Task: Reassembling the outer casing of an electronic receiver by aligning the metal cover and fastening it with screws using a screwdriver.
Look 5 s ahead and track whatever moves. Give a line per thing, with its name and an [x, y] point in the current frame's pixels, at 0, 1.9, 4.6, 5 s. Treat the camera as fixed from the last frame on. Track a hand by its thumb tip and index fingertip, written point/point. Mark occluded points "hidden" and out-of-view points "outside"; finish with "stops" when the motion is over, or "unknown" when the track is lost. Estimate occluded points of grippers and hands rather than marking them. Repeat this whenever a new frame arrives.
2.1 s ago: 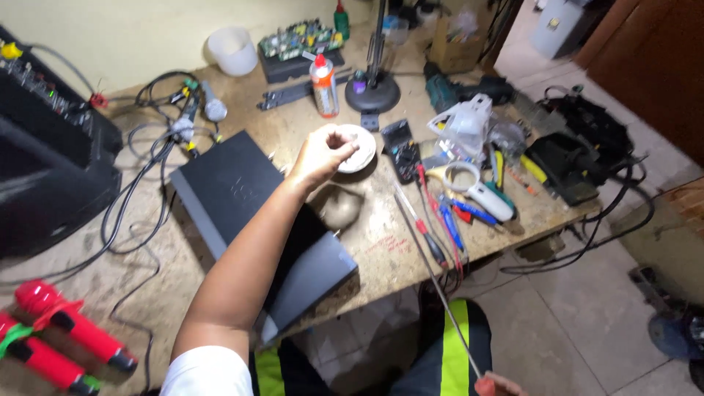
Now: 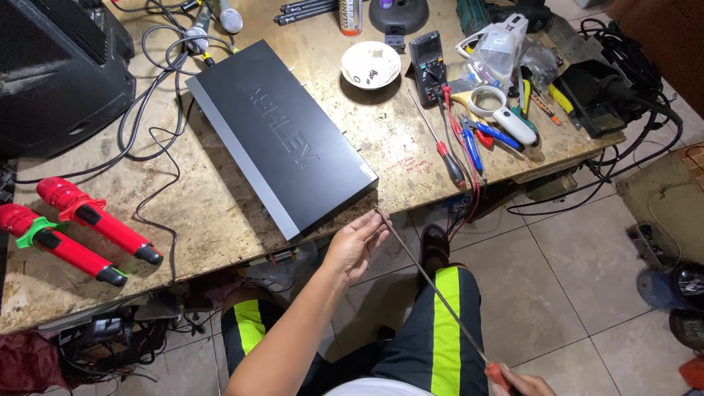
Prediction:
long screwdriver with red and black handle: [456, 319] hidden [532, 295] [508, 142]
left hand: [378, 220]/[381, 211] [419, 261]/[422, 258] [371, 201]/[355, 165] [343, 220]/[331, 178]

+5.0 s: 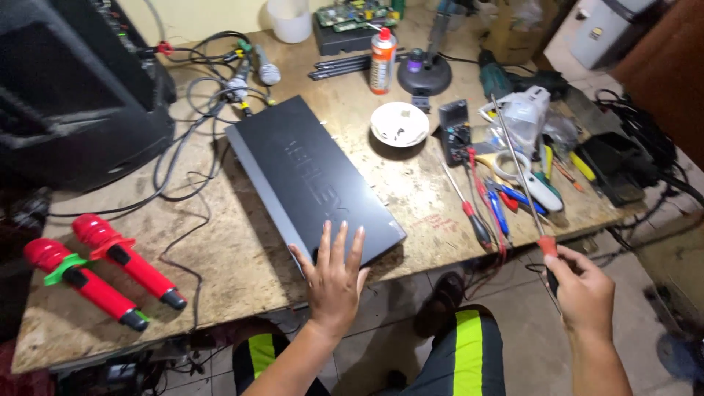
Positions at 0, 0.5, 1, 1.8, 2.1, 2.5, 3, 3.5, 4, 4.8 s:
black Ashley receiver: [315, 181] [315, 181] [315, 181] [320, 186] [315, 193] [293, 215] [379, 268] [400, 250] [365, 214] [333, 193]
long screwdriver with red and black handle: [531, 204] [501, 179] [499, 190] stops
left hand: [368, 271]/[363, 231] [298, 237]/[264, 209] [271, 196]/[243, 192] [269, 198]/[245, 205] [251, 204]/[236, 209] [208, 311]/[224, 273] [236, 315]/[265, 309] [241, 177]/[286, 181] [244, 183]/[273, 183] [331, 264]/[304, 253]
right hand: [550, 258]/[553, 253] [515, 223]/[524, 208] [432, 209]/[437, 190] [337, 162]/[342, 170] [346, 175]/[353, 180] [344, 234]/[342, 213] [597, 258]/[497, 234] [493, 340]/[483, 322] [412, 287]/[406, 262] [365, 268]/[361, 295]

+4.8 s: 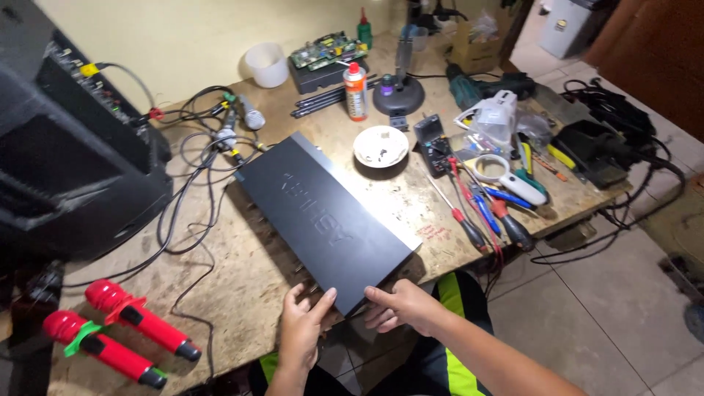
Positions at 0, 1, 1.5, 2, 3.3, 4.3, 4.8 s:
long screwdriver with red and black handle: [487, 192] [487, 192] [493, 195] [564, 230] outside outside outside
small dark screw: hidden hidden hidden hidden [394, 336] [370, 306] [368, 304]
left hand: [331, 290]/[305, 283] [332, 216]/[327, 213] [384, 161]/[377, 158] [371, 149]/[379, 151] [389, 334]/[394, 331] [373, 313]/[377, 308] [372, 311]/[376, 307]
right hand: [364, 289]/[365, 315] [514, 236]/[525, 217] [518, 230]/[527, 227] [610, 296]/[618, 300] outside outside outside

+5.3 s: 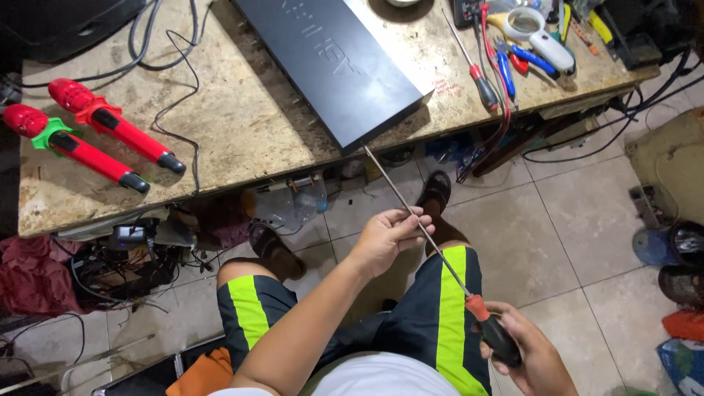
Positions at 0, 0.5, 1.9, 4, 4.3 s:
long screwdriver with red and black handle: [444, 261] [447, 260] [448, 257] [509, 210] [500, 205]
left hand: [417, 219]/[422, 213] [424, 223]/[431, 215] [357, 160]/[355, 132] [396, 3]/outside outside
right hand: [502, 317]/[482, 309] [516, 316]/[481, 325] [489, 307]/[481, 308] [553, 252]/[543, 240] [528, 252]/[519, 241]

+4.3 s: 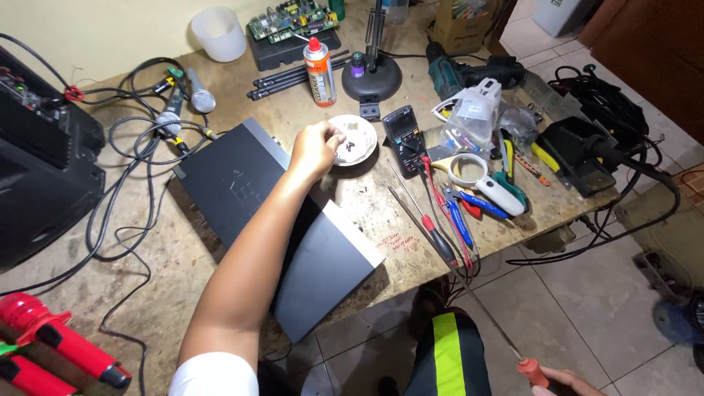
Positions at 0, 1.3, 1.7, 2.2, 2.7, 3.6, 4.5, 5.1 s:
long screwdriver with red and black handle: [493, 321] [494, 389] [493, 394] outside outside outside stops
small dark screw: hidden hidden [380, 281] [368, 289] [366, 286] [360, 279] stops
left hand: [342, 138]/[338, 144] [385, 289]/[390, 281] [387, 293]/[389, 282] [376, 300]/[379, 290] [374, 299]/[377, 287] [430, 355]/[433, 337] [363, 324]/[362, 306] [365, 319]/[364, 306]
right hand: [535, 383]/[523, 364] outside outside outside outside outside outside outside

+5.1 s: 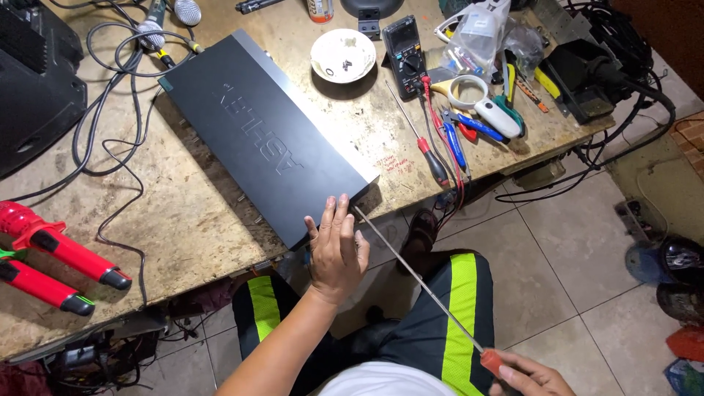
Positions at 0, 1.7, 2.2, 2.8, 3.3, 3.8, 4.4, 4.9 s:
black Ashley receiver: [266, 134] [266, 134] [266, 134] [266, 134] [274, 142] [257, 144] [223, 142] [196, 149]
long screwdriver with red and black handle: [449, 314] [544, 204] [498, 81] [493, 78] stops
small dark screw: hidden hidden hidden hidden hidden hidden [186, 221] [142, 231]
small dark screw: [356, 208] hidden hidden hidden hidden hidden [263, 185] [229, 196]
left hand: [355, 234]/[354, 220] [351, 204]/[352, 196] outside [308, 350]/[330, 343] [292, 252]/[282, 241] [234, 264]/[235, 265] [113, 241]/[149, 240] [100, 248]/[124, 241]
right hand: [498, 374]/[491, 355] [576, 256]/[572, 258] [514, 104]/[513, 95] [432, 121]/[440, 103] [330, 133]/[343, 131] [319, 132]/[310, 140] [267, 104]/[269, 127] [236, 109]/[240, 139]

